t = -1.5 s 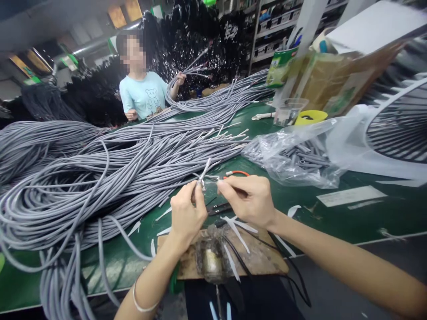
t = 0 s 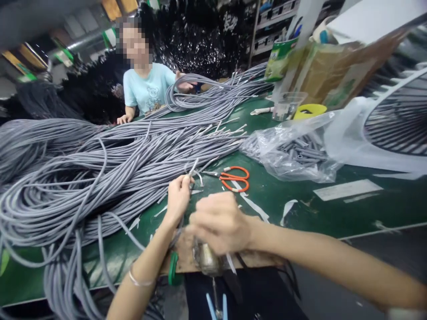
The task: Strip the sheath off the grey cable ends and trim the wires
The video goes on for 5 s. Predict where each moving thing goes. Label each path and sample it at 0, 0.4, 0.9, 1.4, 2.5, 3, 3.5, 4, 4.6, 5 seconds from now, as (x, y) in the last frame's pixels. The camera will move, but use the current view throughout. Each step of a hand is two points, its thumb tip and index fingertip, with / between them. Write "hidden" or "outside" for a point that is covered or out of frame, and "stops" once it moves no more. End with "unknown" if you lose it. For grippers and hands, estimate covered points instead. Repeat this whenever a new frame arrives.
grey cable with stripped end: (189, 178) (196, 176) (196, 179) (192, 175) (196, 176) (200, 177) (204, 184) (188, 187) (193, 177) (198, 178)
thin dark metal pick: (224, 184) (221, 183) (219, 183) (227, 187) (223, 184) (226, 184) (227, 196) (224, 191) (222, 185) (225, 183)
left hand: (194, 172)/(194, 185) (199, 175)/(196, 188) (197, 179)/(197, 192) (195, 171)/(192, 183) (200, 176)/(197, 189) (200, 180)/(199, 192) (207, 178)/(196, 196) (184, 176)/(186, 192) (193, 180)/(194, 185) (197, 183)/(198, 179)
right hand: (196, 217)/(204, 221) (205, 175)/(213, 189) (200, 180)/(204, 194) (209, 181)/(211, 192) (207, 175)/(210, 188) (205, 178)/(213, 195) (210, 188)/(209, 195) (193, 202)/(194, 211) (204, 175)/(203, 181) (208, 177)/(211, 183)

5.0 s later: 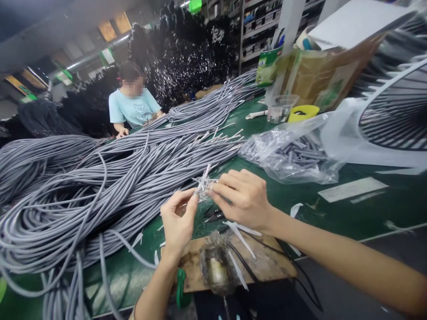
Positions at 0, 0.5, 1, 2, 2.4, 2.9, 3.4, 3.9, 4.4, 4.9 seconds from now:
grey cable with stripped end: (199, 189) (205, 194) (206, 194) (208, 195) (205, 196) (210, 193) (200, 194) (201, 198) (207, 199) (203, 192)
left hand: (199, 196)/(200, 191) (205, 202)/(200, 202) (203, 201)/(200, 196) (205, 202)/(205, 196) (204, 201)/(201, 199) (197, 206)/(216, 193) (188, 208)/(205, 202) (208, 201)/(193, 210) (212, 200)/(196, 209) (206, 195)/(206, 197)
right hand: (209, 188)/(213, 194) (211, 184)/(218, 198) (211, 189)/(226, 200) (214, 189)/(227, 200) (213, 193)/(226, 202) (214, 198)/(226, 207) (218, 220)/(233, 230) (200, 198)/(207, 189) (230, 152)/(230, 164) (212, 190)/(224, 206)

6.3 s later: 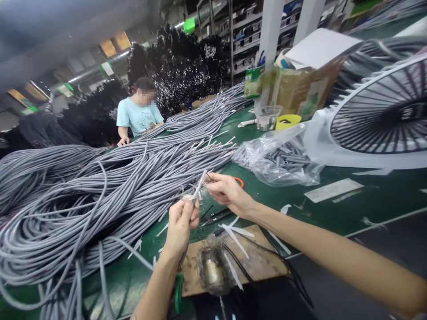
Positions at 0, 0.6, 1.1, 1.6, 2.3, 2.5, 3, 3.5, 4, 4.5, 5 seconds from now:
grey cable with stripped end: (194, 197) (199, 202) (202, 200) (195, 194) (191, 207) (186, 210) (195, 202) (192, 208) (188, 211) (194, 202) (183, 193)
thin dark metal pick: hidden hidden hidden hidden (225, 194) (224, 196) (231, 185) (228, 192) (227, 195) (220, 216) (214, 235)
left hand: (195, 197)/(196, 209) (201, 202)/(202, 216) (203, 203)/(204, 202) (193, 199)/(194, 193) (185, 195)/(187, 201) (176, 190)/(176, 204) (200, 199)/(198, 201) (192, 195)/(191, 205) (184, 191)/(193, 207) (198, 204)/(197, 203) (186, 192)/(187, 196)
right hand: (205, 186)/(202, 186) (196, 198)/(206, 198) (224, 156)/(229, 165) (204, 193)/(204, 197) (204, 190)/(208, 203) (203, 190)/(213, 206) (212, 179)/(218, 193) (208, 190)/(216, 203) (206, 189)/(212, 201) (199, 205)/(201, 200) (199, 213)/(199, 222)

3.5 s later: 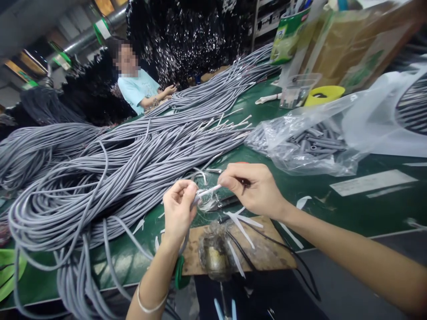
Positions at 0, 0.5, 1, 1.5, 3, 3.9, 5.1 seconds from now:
grey cable with stripped end: (197, 196) (192, 199) (200, 189) (186, 179) (198, 183) (203, 184) (214, 195)
thin dark metal pick: (243, 181) (241, 185) (229, 207) (220, 227) (234, 192) hidden hidden
left hand: (198, 182)/(195, 192) (188, 177)/(198, 194) (204, 192)/(203, 190) (191, 178)/(191, 182) (196, 186)/(202, 196) (201, 187)/(206, 201) (210, 194)/(209, 211)
right hand: (218, 178)/(225, 192) (215, 176)/(221, 190) (205, 194)/(207, 187) (204, 201)/(204, 211) (212, 182)/(211, 184) (215, 181)/(214, 182) (228, 182)/(232, 192)

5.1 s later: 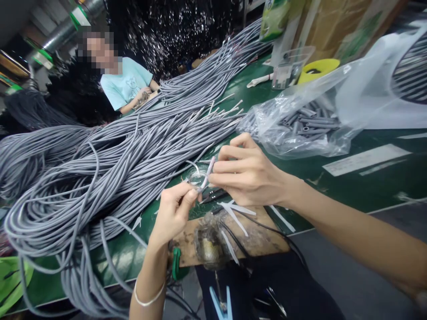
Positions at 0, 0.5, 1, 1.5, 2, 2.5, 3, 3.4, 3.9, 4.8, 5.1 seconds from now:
grey cable with stripped end: (201, 188) (195, 186) (178, 177) (196, 179) (198, 181) (185, 181) (192, 183) (186, 200) (193, 187) (193, 184) (195, 183)
thin dark metal pick: hidden (225, 182) (219, 184) (214, 186) (220, 169) (225, 192) (216, 191) (222, 198) (224, 187) (240, 164) (239, 174)
left hand: (197, 189)/(198, 205) (193, 185)/(192, 204) (175, 173)/(180, 190) (191, 181)/(196, 188) (192, 190)/(199, 195) (187, 185)/(178, 199) (186, 183)/(183, 195) (163, 182)/(154, 204) (209, 203)/(198, 172) (192, 182)/(196, 183) (194, 185)/(200, 180)
right hand: (212, 174)/(218, 184) (200, 188)/(207, 197) (199, 181)/(208, 179) (203, 174)/(200, 181) (201, 169)/(200, 175) (198, 182)/(196, 168) (194, 179)/(196, 183) (189, 191)/(188, 195) (196, 176)/(192, 180) (203, 165)/(202, 172) (201, 174)/(200, 182)

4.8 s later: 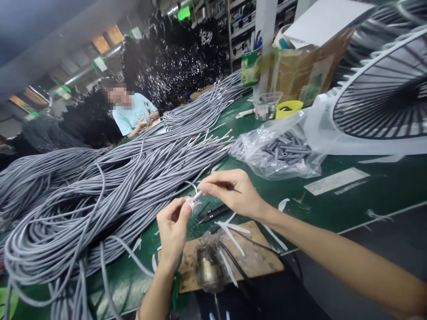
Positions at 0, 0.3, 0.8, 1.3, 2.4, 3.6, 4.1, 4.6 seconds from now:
grey cable with stripped end: (191, 203) (193, 201) (194, 205) (191, 200) (183, 199) (195, 201) (189, 206) (185, 198)
thin dark metal pick: (227, 186) (226, 193) (219, 205) (213, 200) (215, 198) (205, 196) (204, 195) (214, 184)
left hand: (191, 201)/(194, 202) (192, 203)/(197, 199) (192, 208)/(200, 205) (186, 204)/(191, 201) (180, 198)/(186, 210) unknown
right hand: (198, 186)/(198, 192) (197, 194)/(197, 201) (193, 200)/(214, 210) (189, 198)/(209, 211) (193, 192)/(194, 198) (204, 198)/(195, 196) (192, 206)/(196, 207) (198, 192)/(203, 195)

